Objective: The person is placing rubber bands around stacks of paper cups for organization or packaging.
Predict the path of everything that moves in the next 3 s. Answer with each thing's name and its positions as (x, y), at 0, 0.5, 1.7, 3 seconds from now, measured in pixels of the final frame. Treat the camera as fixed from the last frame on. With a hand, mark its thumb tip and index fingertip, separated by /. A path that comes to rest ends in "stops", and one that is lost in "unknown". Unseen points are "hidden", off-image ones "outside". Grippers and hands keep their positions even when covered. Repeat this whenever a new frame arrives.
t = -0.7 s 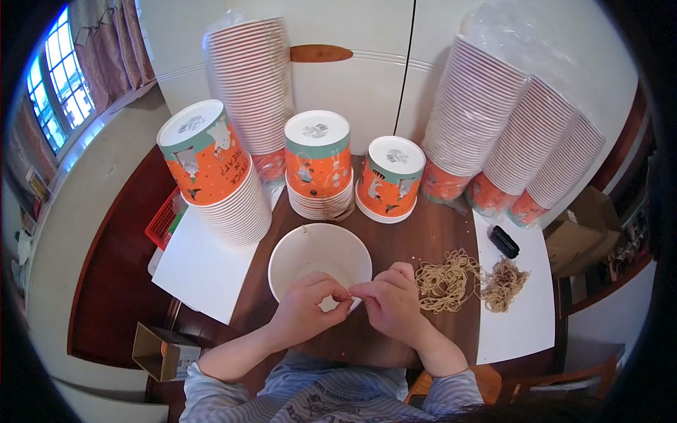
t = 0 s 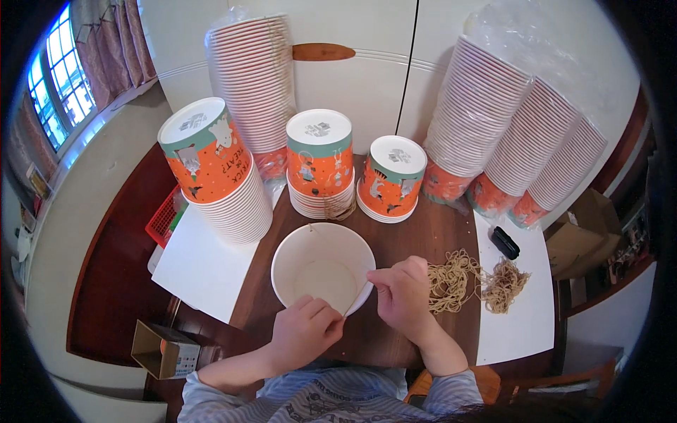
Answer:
paper bucket with white interior: (323, 270) (336, 266) (336, 268) (361, 267)
piece of tan twine: (358, 295) (362, 304) (365, 301) (361, 315)
left hand: (340, 322)/(336, 321) (336, 324)/(336, 322) (348, 333)/(344, 332) (335, 315)/(336, 317)
right hand: (382, 283)/(373, 277) (361, 334)/(353, 327) (363, 336)/(367, 333) (359, 344)/(362, 342)

